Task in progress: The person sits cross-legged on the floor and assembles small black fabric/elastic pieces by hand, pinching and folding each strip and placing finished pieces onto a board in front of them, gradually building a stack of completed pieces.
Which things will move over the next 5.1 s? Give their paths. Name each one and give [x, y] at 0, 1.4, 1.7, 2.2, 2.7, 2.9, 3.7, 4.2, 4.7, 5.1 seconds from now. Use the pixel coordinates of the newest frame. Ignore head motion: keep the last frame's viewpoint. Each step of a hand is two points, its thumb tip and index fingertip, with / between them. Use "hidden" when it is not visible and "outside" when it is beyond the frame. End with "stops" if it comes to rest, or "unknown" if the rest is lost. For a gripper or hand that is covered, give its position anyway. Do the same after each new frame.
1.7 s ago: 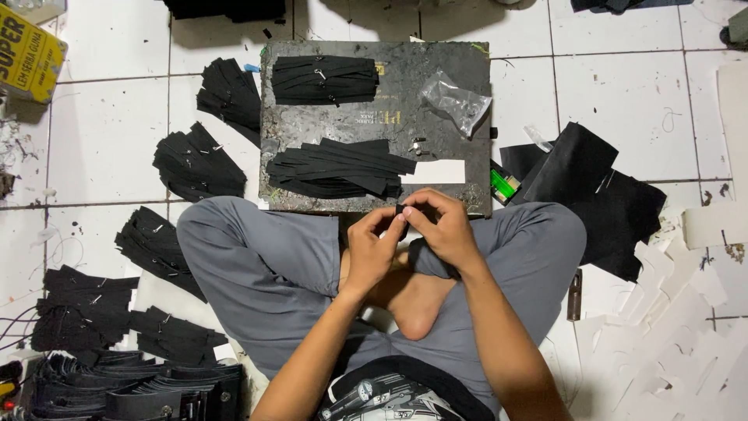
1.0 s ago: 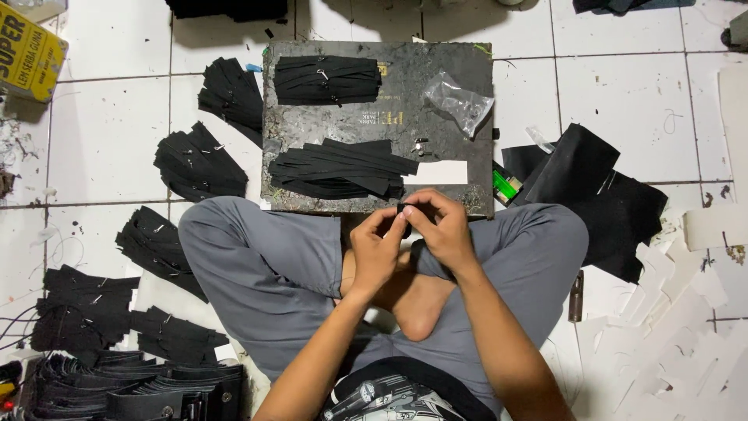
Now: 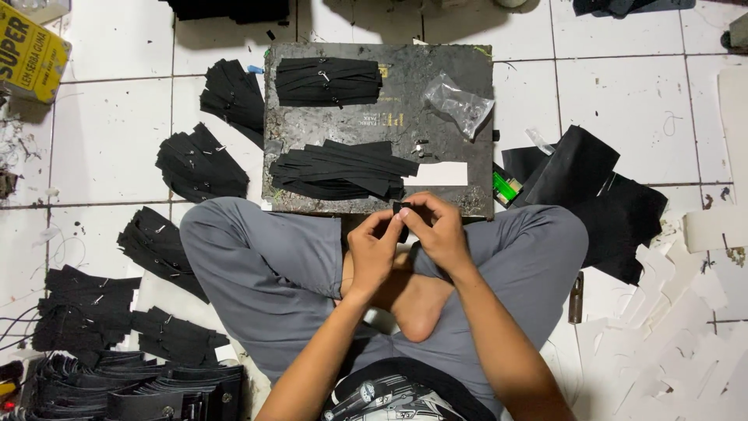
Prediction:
black zipper strip: [400, 218] [388, 206] [387, 208] [391, 209] [382, 211] [384, 212] [380, 216] [375, 213] [357, 202] [327, 89]
left hand: [402, 218]/[403, 215] [372, 195]/[373, 192] [369, 199]/[369, 196] [374, 202]/[374, 200] [363, 202]/[361, 198] [379, 209]/[377, 213] [363, 208]/[367, 214] [342, 206]/[348, 212] [318, 210]/[315, 208] [293, 104]/[273, 92]
right hand: [402, 213]/[402, 210] [405, 214]/[399, 208] [403, 216]/[401, 217] [394, 216]/[392, 216] [399, 218]/[392, 210] [394, 220]/[389, 212] [394, 224]/[390, 222] [407, 216]/[397, 204] [409, 203]/[407, 189] [380, 87]/[385, 63]

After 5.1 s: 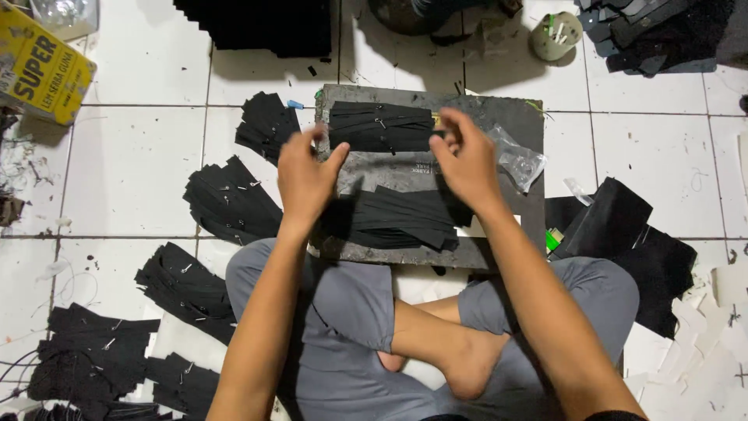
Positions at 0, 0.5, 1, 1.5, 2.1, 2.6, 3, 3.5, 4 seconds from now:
black zipper strip: hidden hidden hidden hidden [439, 260] [451, 245] [444, 255] [449, 258] [445, 263]
left hand: [345, 149]/[324, 135] [353, 189]/[341, 161] [385, 222]/[385, 209] [377, 218]/[380, 210] [443, 241]/[442, 241] [440, 236]/[450, 230] [438, 237]/[438, 235] [447, 252]/[449, 255] [438, 253]/[443, 258]
right hand: [436, 139]/[442, 115] [437, 227]/[439, 210] [440, 234]/[444, 219] [473, 245]/[472, 236] [497, 247]/[461, 238] [456, 266]/[454, 254] stops

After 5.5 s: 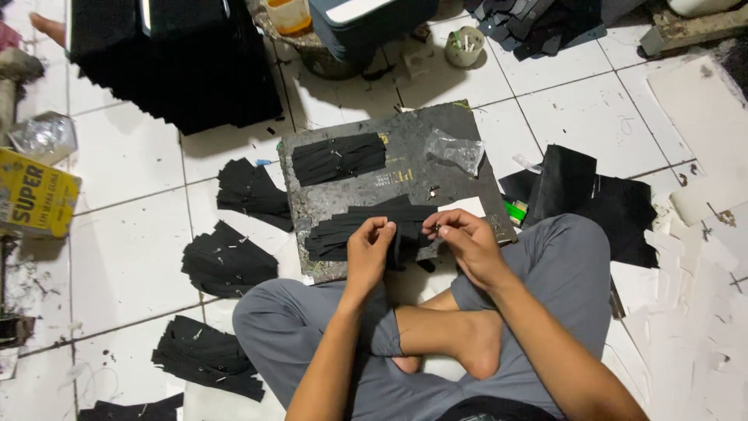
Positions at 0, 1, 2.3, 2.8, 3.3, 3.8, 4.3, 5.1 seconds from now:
black zipper strip: [395, 242] [382, 239] [422, 249] [420, 253] [424, 245] [425, 252] [427, 243] [427, 251]
left hand: [392, 225]/[393, 227] [375, 219]/[379, 218] [417, 247]/[418, 250] [422, 254]/[418, 255] [425, 249]/[423, 247] [421, 246]/[422, 246] stops
right hand: [441, 229]/[439, 226] [419, 231]/[419, 219] [442, 246]/[441, 237] [438, 250]/[438, 241] [435, 250]/[436, 239] [432, 247]/[430, 240] [436, 242]/[439, 233] [436, 240]/[434, 236]

